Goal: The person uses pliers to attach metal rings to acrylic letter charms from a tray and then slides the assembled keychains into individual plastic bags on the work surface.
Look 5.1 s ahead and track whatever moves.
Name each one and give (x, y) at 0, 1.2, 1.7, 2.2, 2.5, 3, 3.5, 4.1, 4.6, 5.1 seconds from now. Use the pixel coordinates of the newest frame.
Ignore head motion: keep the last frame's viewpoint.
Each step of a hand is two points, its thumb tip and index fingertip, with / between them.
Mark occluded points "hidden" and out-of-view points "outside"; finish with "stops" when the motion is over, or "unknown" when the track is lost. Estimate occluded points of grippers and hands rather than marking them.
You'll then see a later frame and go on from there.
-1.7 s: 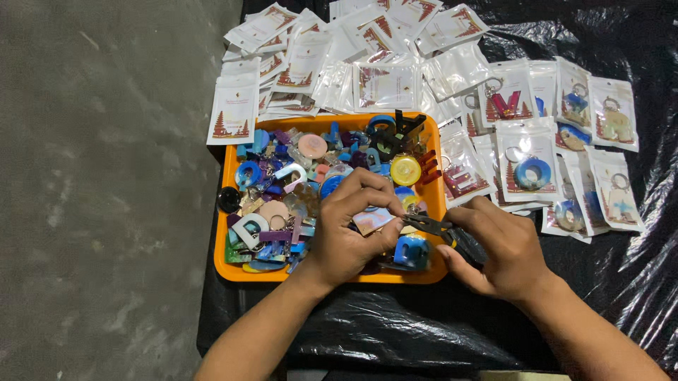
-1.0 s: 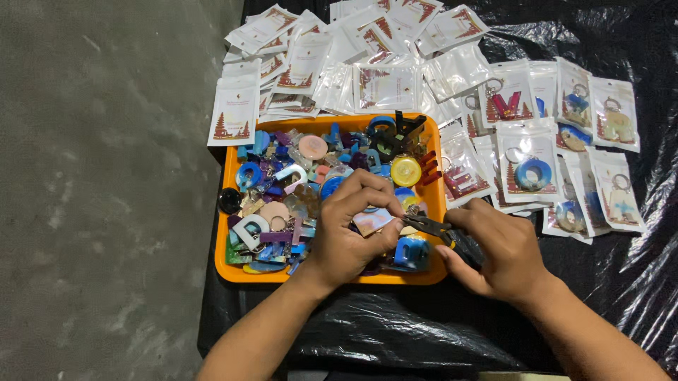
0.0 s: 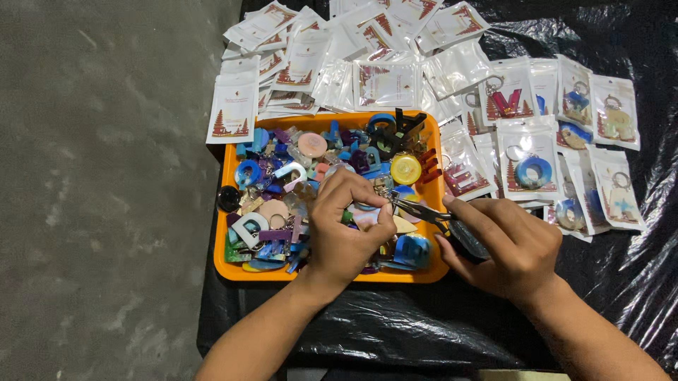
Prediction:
needle-nose pliers: (440, 220) (440, 218) (455, 215) (441, 221) (445, 218) (444, 222) (438, 221) (443, 224) (443, 227) (446, 231)
left hand: (386, 203)/(379, 205) (390, 207)/(384, 208) (389, 204)/(389, 205) (394, 210)/(395, 206) (402, 210)/(399, 196) (395, 205)/(402, 203) (399, 205)/(403, 197) (399, 212)/(408, 203) (400, 216)/(409, 208) (404, 221)/(411, 212)
right hand: (438, 230)/(449, 199) (440, 228)/(449, 202) (458, 236)/(456, 209) (446, 241)/(441, 220) (448, 237)/(447, 213) (447, 239)/(448, 216) (438, 238)/(441, 215) (445, 238)/(451, 212) (444, 236)/(452, 215) (447, 246)/(457, 217)

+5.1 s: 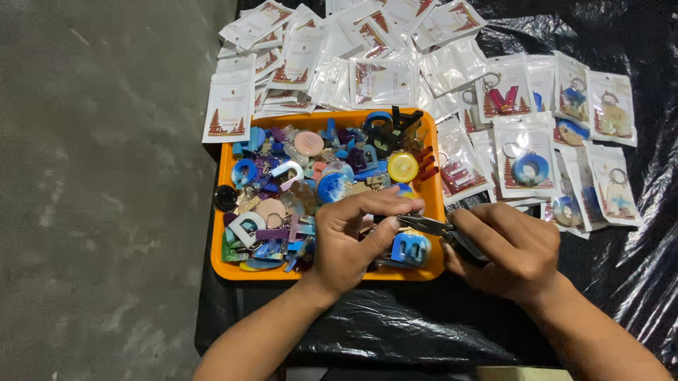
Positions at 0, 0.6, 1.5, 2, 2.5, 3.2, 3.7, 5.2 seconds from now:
needle-nose pliers: (443, 230) (445, 233) (448, 233) (451, 243) (450, 233) (443, 209) (446, 217) (460, 220)
black letter keychain: (386, 220) (384, 225) hidden hidden hidden (402, 200) (400, 214) (394, 208)
left hand: (400, 220)/(407, 210) (400, 224)/(410, 215) (401, 225)/(410, 217) (411, 238)/(411, 232) (407, 230)/(412, 219) (401, 200)/(403, 185) (395, 210)/(402, 197) (398, 212)/(410, 193)
right hand: (444, 245)/(454, 215) (446, 239)/(453, 212) (449, 242)/(459, 220) (449, 252)/(459, 227) (443, 244)/(455, 212) (444, 222)/(432, 214) (458, 237)/(440, 229) (453, 230)/(475, 216)

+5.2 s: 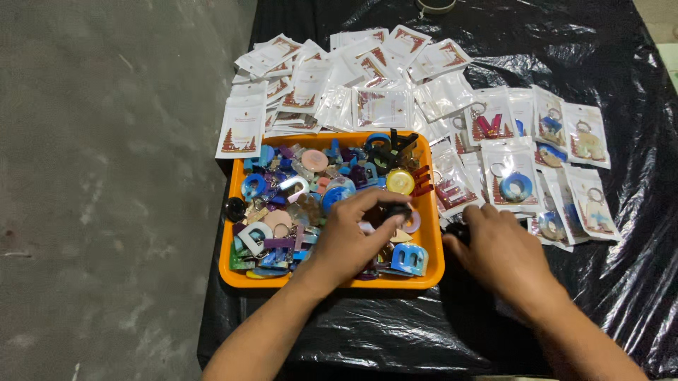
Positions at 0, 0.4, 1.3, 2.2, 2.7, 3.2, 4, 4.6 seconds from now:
needle-nose pliers: (456, 230) (456, 235) (459, 252) stops
black letter keychain: (396, 213) (400, 208) (263, 195) (283, 181) (290, 186) hidden hidden hidden
white printed plastic bag: (440, 59) (440, 59) (440, 59) (430, 58) (433, 53) (351, 192) (376, 229) (379, 205)
left hand: (400, 217)/(411, 199) (397, 213)/(401, 190) (281, 183)/(264, 178) (302, 173)/(293, 159) (312, 176)/(307, 165) (342, 208)/(352, 156) (382, 261)/(396, 193) (385, 226)/(378, 171)
right hand: (449, 240)/(469, 227) (412, 227)/(392, 201) (466, 74)/(466, 84) (427, 81)/(421, 74) (453, 58)/(449, 49) (391, 176)/(384, 170) (394, 209)/(385, 202) (402, 210)/(399, 196)

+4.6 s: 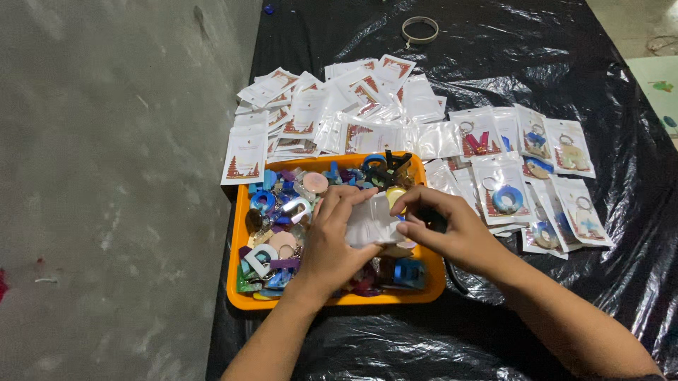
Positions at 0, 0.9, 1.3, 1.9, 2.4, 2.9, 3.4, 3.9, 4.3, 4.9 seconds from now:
black letter keychain: hidden (393, 211) (381, 228) (373, 241) (369, 243) (356, 240) (390, 259) (388, 268) (403, 239) hidden
white printed plastic bag: (373, 221) (373, 224) (380, 226) (384, 234) (385, 237) (371, 221) (385, 240) (385, 248) (397, 219) hidden
left hand: (382, 242)/(373, 189) (378, 240)/(377, 186) (390, 239)/(382, 189) (390, 250)/(392, 195) (390, 256)/(395, 197) (399, 243)/(360, 180) (383, 222)/(385, 218) (365, 227)/(367, 217) (346, 218)/(367, 222) (307, 226)/(346, 212)
right hand: (397, 226)/(394, 212) (404, 224)/(407, 221) (400, 226)/(401, 217) (411, 239)/(408, 262) (410, 245)/(404, 262) (384, 246)/(373, 219) (393, 212)/(385, 211) (400, 208)/(383, 233) (402, 218)/(427, 173) (451, 192)/(451, 174)

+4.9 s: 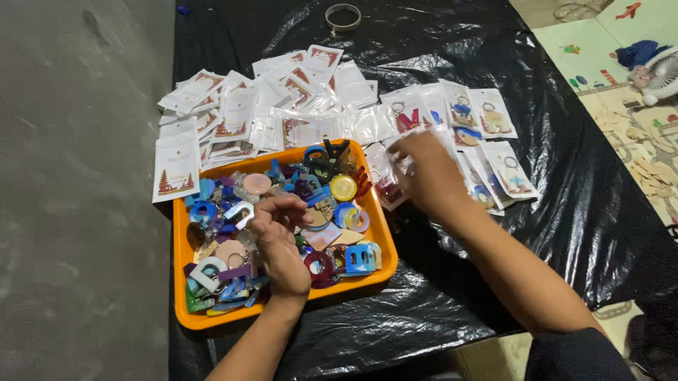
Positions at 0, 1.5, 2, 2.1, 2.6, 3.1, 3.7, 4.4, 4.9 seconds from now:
blue and white letter keychain: (344, 215) (336, 202) (316, 204) (307, 206) (310, 198) (291, 207) (278, 206) (287, 212) (287, 211)
left hand: (248, 224)/(290, 204) (332, 236)/(317, 238) (314, 213)/(309, 190) (291, 205)/(279, 179) (309, 213)/(291, 185) (312, 215)/(304, 206) (304, 214)/(297, 208) (315, 224)/(307, 214) (307, 224)/(304, 208)
right hand: (393, 169)/(391, 151) (338, 218)/(344, 191) (332, 203)/(308, 170) (332, 213)/(305, 190) (328, 201)/(321, 189) (334, 215)/(333, 214) (332, 220)/(337, 223) (331, 225)/(340, 219) (333, 219)/(338, 218)

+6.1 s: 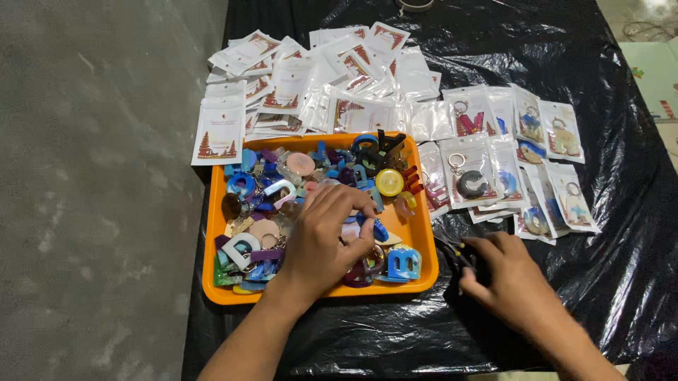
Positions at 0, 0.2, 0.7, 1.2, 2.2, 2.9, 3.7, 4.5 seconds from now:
needle-nose pliers: (458, 254) (466, 254) (475, 256) (495, 233) (438, 231) (424, 234) stops
blue and white letter keychain: (374, 228) (378, 230) (375, 229) (374, 227) (341, 242) (331, 242) (341, 239) hidden
left hand: (371, 220)/(369, 216) (378, 225)/(374, 220) (374, 223)/(370, 219) (374, 218)/(370, 214) (374, 229)/(373, 228) (366, 227)/(363, 225) (371, 224)/(372, 222) (375, 235)/(373, 225)
right hand: (464, 275)/(465, 238) (493, 258)/(474, 255) (470, 272)/(500, 257) (489, 256)/(499, 224) (440, 250)/(446, 208) (424, 249)/(442, 210) (424, 238)/(437, 203) (423, 239)/(434, 211)

